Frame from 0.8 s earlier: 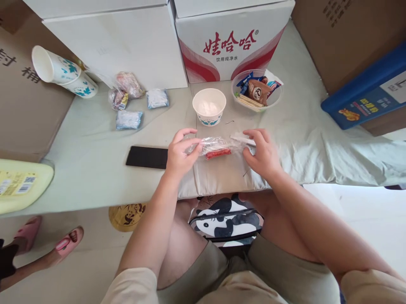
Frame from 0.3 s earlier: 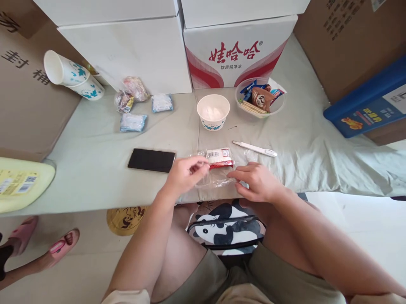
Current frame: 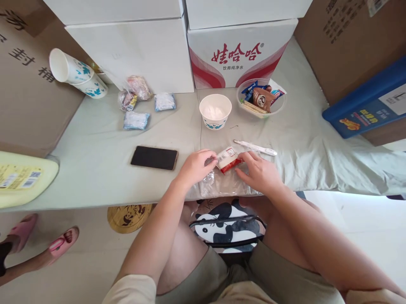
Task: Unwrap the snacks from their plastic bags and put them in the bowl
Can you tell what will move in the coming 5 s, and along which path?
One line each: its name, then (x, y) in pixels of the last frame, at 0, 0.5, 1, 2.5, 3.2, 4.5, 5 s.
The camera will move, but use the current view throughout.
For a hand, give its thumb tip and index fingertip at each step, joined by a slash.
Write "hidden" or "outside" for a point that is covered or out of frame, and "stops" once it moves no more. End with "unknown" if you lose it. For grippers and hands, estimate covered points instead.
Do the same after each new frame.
red and white snack packet: (228, 160) (254, 150) (294, 88) (279, 95) stops
clear plastic wrap: (222, 178) (225, 176) (226, 178) (221, 186) (221, 166) (214, 162) (226, 157)
left hand: (218, 162)/(219, 162) (209, 148)/(209, 151) (211, 153)/(213, 156) (215, 154)/(217, 157) (201, 140)/(202, 139) (186, 134)/(184, 133) (227, 188)/(230, 166)
right hand: (238, 168)/(237, 160) (251, 155)/(246, 149) (298, 93)/(312, 72) (223, 169)/(221, 171) (242, 163)/(234, 155) (237, 192)/(224, 168) (248, 152)/(243, 150)

